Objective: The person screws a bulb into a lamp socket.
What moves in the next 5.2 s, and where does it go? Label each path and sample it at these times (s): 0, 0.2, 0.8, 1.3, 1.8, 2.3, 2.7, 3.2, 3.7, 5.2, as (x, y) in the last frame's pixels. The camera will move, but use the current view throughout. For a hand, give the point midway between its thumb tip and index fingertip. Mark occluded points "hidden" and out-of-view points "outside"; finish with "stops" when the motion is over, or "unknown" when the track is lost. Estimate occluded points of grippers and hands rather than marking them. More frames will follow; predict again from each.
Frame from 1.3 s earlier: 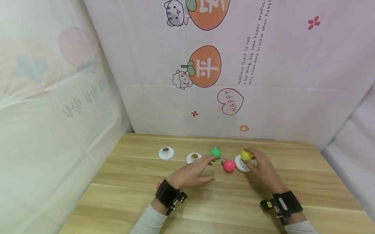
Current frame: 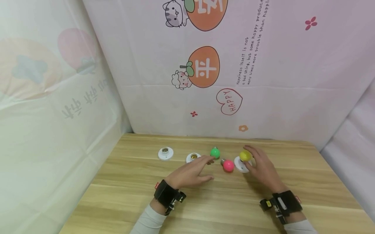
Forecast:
white lamp socket: (193, 158) (193, 158) (193, 158) (197, 161) (197, 162) (196, 162) (195, 162) (194, 162) (194, 163) (200, 165)
left hand: (219, 167) (217, 165) (209, 161) (205, 162) (203, 164) (201, 162) (199, 163) (198, 163) (199, 164) (206, 168)
right hand: (248, 155) (245, 154) (231, 165) (228, 167) (229, 170) (229, 171) (230, 171) (228, 169) (228, 168) (226, 166)

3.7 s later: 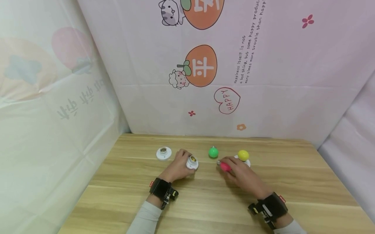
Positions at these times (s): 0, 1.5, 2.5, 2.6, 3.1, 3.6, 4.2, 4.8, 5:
white lamp socket: (192, 162) (198, 165) (202, 168) stops
left hand: (197, 164) (205, 168) (209, 172) (209, 172) (212, 173) stops
right hand: (226, 167) (224, 165) (221, 168) stops

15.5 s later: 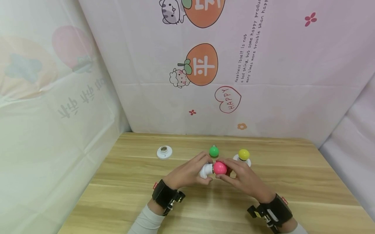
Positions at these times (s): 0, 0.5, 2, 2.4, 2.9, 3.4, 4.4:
pink bulb: (220, 168) (219, 168) (221, 170) (221, 170) (222, 169) (222, 169) (234, 166)
white lamp socket: (206, 170) (206, 170) (207, 172) (207, 171) (209, 173) (214, 176) (230, 173)
right hand: (220, 171) (220, 170) (222, 173) (221, 172) (222, 170) (223, 171) (234, 167)

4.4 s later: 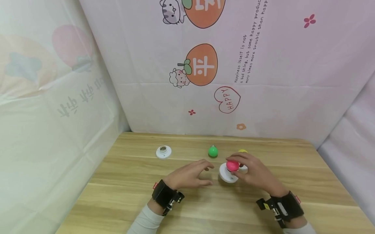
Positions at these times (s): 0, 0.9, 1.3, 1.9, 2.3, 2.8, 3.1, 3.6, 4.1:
pink bulb: (233, 166) (239, 168) (241, 168) (244, 171) stops
white lamp socket: (229, 173) (236, 177) (238, 177) (243, 179) stops
left hand: (217, 176) (216, 176) (216, 176) (216, 176) (215, 176) (215, 176) (213, 172) (207, 161) (196, 153)
right hand: (233, 167) (239, 169) (242, 169) (246, 172) (248, 173) (247, 173) (246, 168) (233, 160) (220, 157)

